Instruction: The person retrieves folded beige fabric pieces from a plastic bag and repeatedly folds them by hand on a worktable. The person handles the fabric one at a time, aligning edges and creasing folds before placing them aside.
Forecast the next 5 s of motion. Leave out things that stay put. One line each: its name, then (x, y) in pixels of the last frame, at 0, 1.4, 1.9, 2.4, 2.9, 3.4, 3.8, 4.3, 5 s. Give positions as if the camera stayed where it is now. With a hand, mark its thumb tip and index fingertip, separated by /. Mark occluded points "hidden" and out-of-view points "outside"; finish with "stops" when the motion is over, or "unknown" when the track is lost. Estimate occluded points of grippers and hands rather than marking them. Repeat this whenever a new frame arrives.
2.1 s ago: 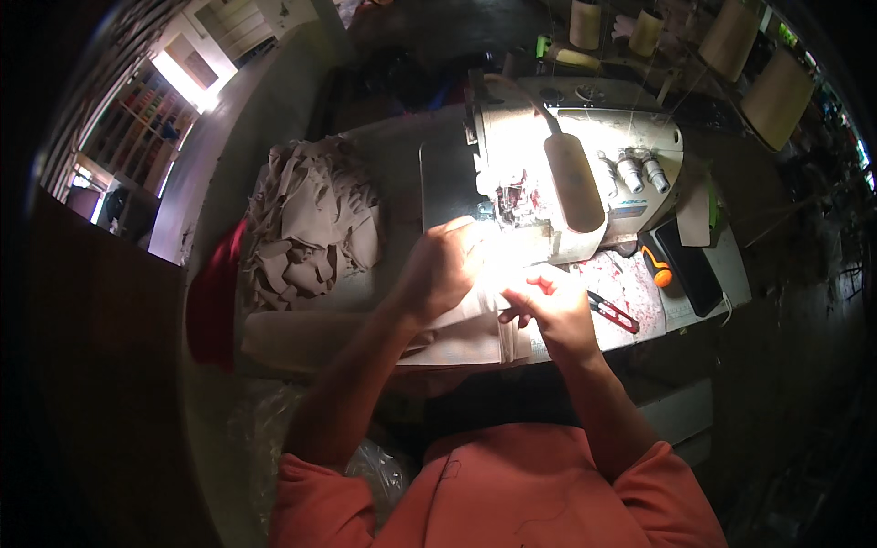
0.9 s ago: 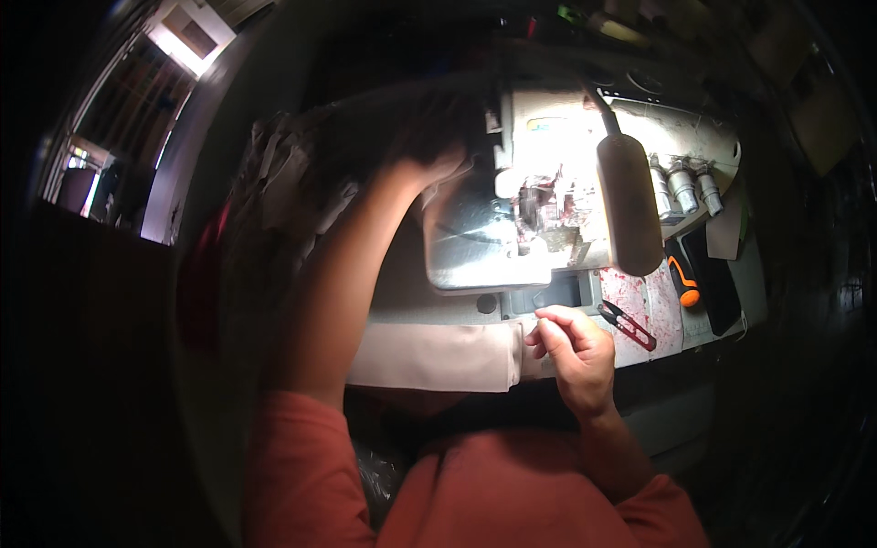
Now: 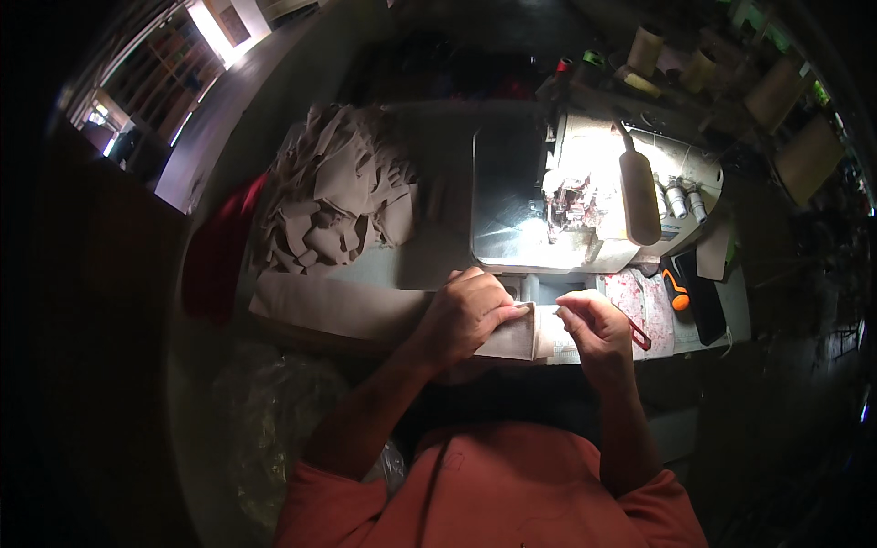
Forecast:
beige fabric strip: (411, 318) (424, 310) (499, 332) (501, 317) (509, 279) (515, 282) (514, 262) (456, 172) (445, 203)
left hand: (515, 312)/(508, 306) (365, 289)/(356, 244) (542, 302)/(535, 280) (525, 278)/(516, 282) (534, 248)/(537, 238) (530, 238)/(533, 233) (521, 229)/(525, 209) (485, 133)/(495, 117) (510, 317)/(507, 311)
right hand: (560, 314)/(558, 304) (536, 295)/(527, 305) (538, 325)/(530, 313) (538, 336)/(530, 322) (545, 286)/(548, 272) (548, 286)/(539, 274) (546, 279)/(542, 261) (546, 320)/(547, 306) (525, 323)/(538, 317)

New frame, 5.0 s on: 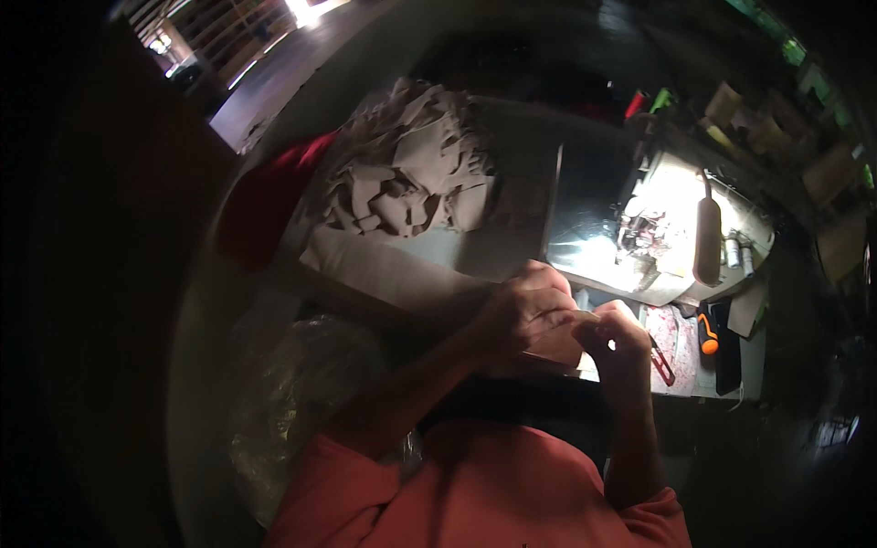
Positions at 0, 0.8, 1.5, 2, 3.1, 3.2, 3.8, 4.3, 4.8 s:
beige fabric strip: (438, 290) (515, 308) (569, 316) (581, 288) (571, 179) stops
beige fabric strip: hidden hidden hidden hidden hidden hidden (436, 283) (505, 275) (564, 300)
left hand: (568, 325)/(568, 319) (579, 377)/(588, 295) (604, 289)/(596, 289) (602, 270)/(606, 265) (568, 158)/(577, 134) (559, 166)/(561, 154) (588, 331)/(579, 320) (364, 236)/(378, 221) (542, 311)/(549, 277)
right hand: (578, 333)/(592, 331) (603, 325)/(584, 323) (599, 338)/(598, 324) (599, 312)/(610, 302) (600, 331)/(600, 318) (585, 333)/(590, 318) (590, 338)/(603, 336) (646, 337)/(643, 336) (627, 302)/(603, 299)

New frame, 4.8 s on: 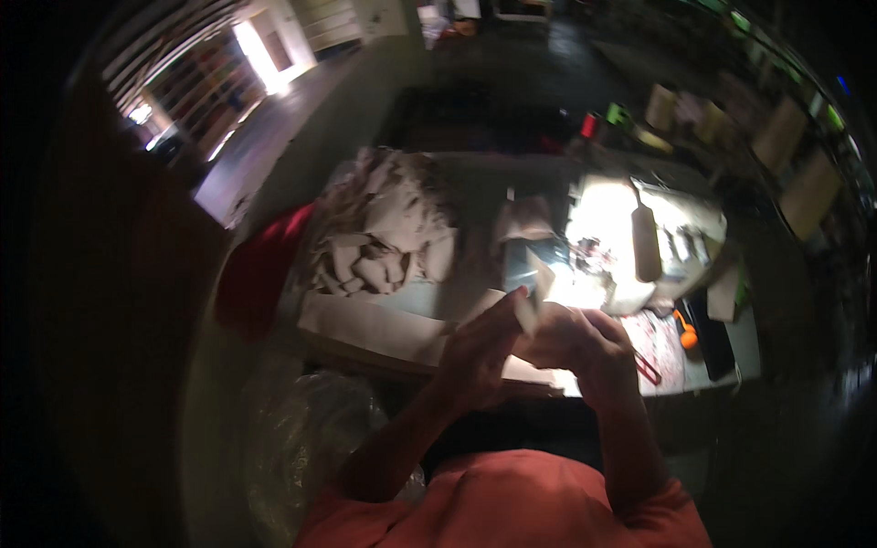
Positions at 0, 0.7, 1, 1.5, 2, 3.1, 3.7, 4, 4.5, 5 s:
beige fabric strip: (523, 219) (523, 219) (523, 219) (523, 219) (523, 219) (523, 219) (523, 219) (528, 215) (481, 254) hidden
beige fabric strip: (528, 326) (547, 347) (546, 337) (543, 331) (547, 331) (544, 324) (546, 303) (527, 237) (481, 260) (480, 255)
stack of beige fabric strips: (418, 341) (418, 341) (418, 341) (418, 341) (418, 341) (418, 341) (418, 341) (418, 341) (418, 341) (440, 345)
left hand: (509, 339)/(511, 308) (564, 329)/(561, 320) (552, 316)/(548, 303) (539, 310)/(543, 300) (545, 304)/(547, 297) (557, 290)/(563, 286) (550, 298)/(560, 283) (538, 242)/(554, 221) (484, 228)/(481, 212) (348, 288)/(342, 270)
right hand: (586, 317)/(564, 318) (582, 348)/(586, 327) (575, 346)/(577, 327) (577, 346)/(577, 327) (583, 338)/(577, 327) (573, 332)/(567, 319) (572, 324)/(567, 309) (601, 345)/(596, 331) (602, 359)/(596, 351) (569, 400)/(589, 348)

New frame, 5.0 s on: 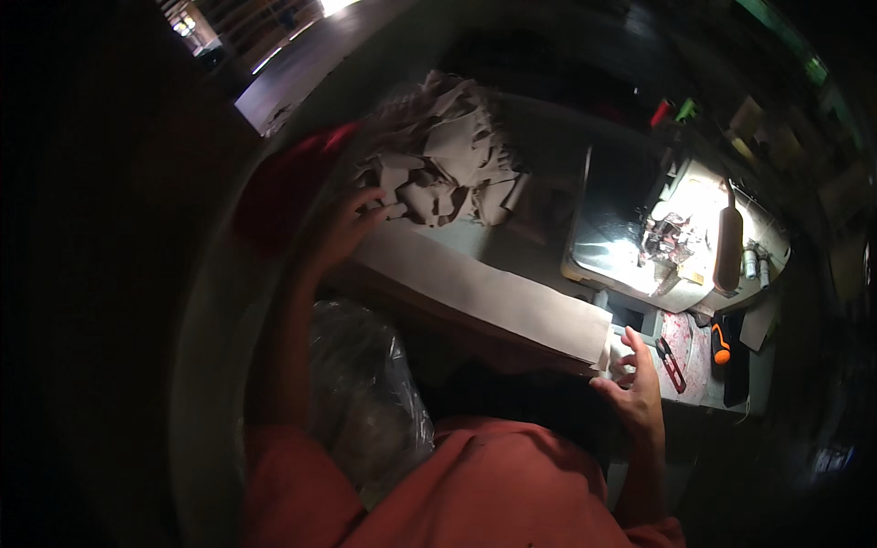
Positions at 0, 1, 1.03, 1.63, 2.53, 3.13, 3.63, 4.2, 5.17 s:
stack of beige fabric strips: (473, 295) (468, 296) (464, 302) (413, 344) (499, 315) (498, 309) (447, 280) stops
beige fabric strip: hidden hidden hidden hidden hidden hidden (535, 302) (533, 301) (561, 311)
left hand: (388, 214)/(384, 194) (501, 376)/(526, 358) (499, 383)/(526, 361) (396, 439)/(419, 422) (363, 274)/(398, 263) (489, 269)/(496, 251) (606, 337)/(613, 337) (611, 320)/(614, 314) (524, 299)/(534, 261)
right hand: (596, 383)/(627, 333) (568, 356)/(571, 348) (563, 364)/(567, 351) (492, 352)/(456, 366) (622, 376)/(635, 346) (616, 350)/(618, 349) (639, 350)/(635, 345) (621, 343)/(612, 341) (627, 321)/(607, 318)

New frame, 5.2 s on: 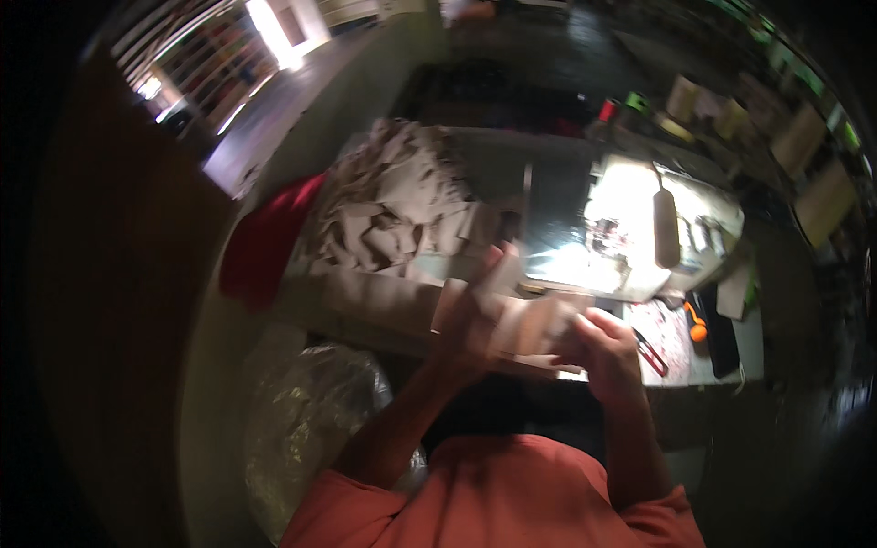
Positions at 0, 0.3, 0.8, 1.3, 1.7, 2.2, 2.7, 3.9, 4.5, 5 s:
beige fabric strip: (514, 322) (521, 322) (545, 328) (556, 318) (564, 300) (563, 294) (553, 270) (502, 221) stops
beige fabric strip: hidden hidden hidden hidden hidden hidden hidden (470, 318) (483, 306) (504, 323)
left hand: (485, 317)/(487, 281) (583, 362)/(576, 294) (575, 304)/(569, 304) (584, 286)/(580, 284) (572, 278)/(580, 272) (576, 260)/(582, 255) (558, 261)/(570, 241) (556, 354)/(563, 339) (394, 286)/(425, 266) (548, 347)/(559, 294)
right hand: (589, 321)/(571, 322) (585, 340)/(571, 334) (577, 343)/(570, 334) (589, 324)/(584, 315) (584, 311)/(594, 296) (587, 303)/(585, 291) (599, 310)/(595, 297) (583, 346)/(593, 345) (612, 305)/(603, 306) (586, 319)/(567, 323)

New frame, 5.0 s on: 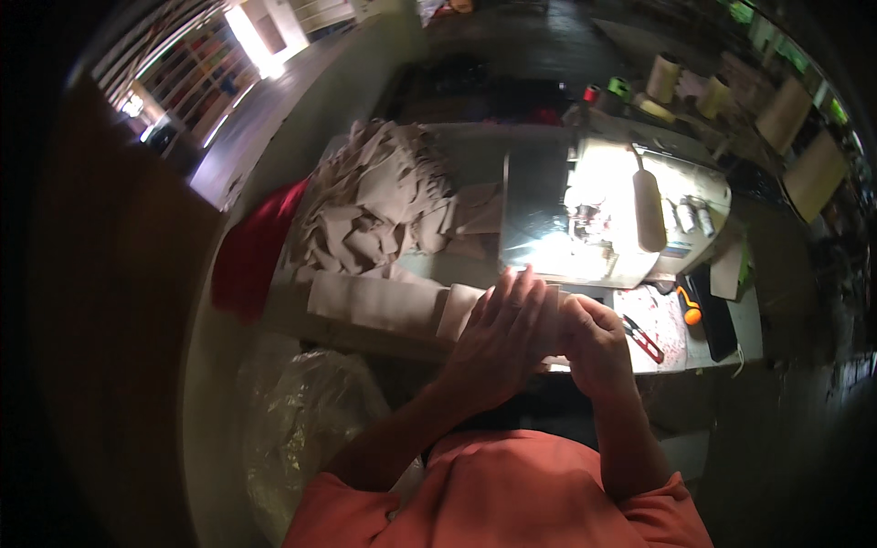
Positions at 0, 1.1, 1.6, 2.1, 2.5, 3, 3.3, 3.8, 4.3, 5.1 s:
beige fabric strip: (486, 318) (539, 293) (540, 293) (519, 256) (479, 207) (473, 224) stops
beige fabric strip: hidden hidden hidden hidden hidden (454, 315) (465, 317) (495, 325) (535, 328) (543, 313)
left hand: (532, 340)/(538, 285) (563, 262)/(564, 254) (553, 253)/(561, 249) (533, 247)/(541, 228) (518, 199)/(520, 184) (555, 344)/(555, 322) (396, 306)/(436, 286) (563, 368)/(551, 296) (554, 302)/(546, 304) (563, 287)/(535, 294)
right hand: (568, 308)/(550, 314) (570, 301)/(570, 290) (570, 296)/(568, 283) (584, 298)/(577, 285) (589, 332)/(590, 318) (584, 338)/(591, 337) (599, 324)/(597, 306) (572, 324)/(557, 324) (564, 341)/(555, 334) (556, 332)/(554, 321)

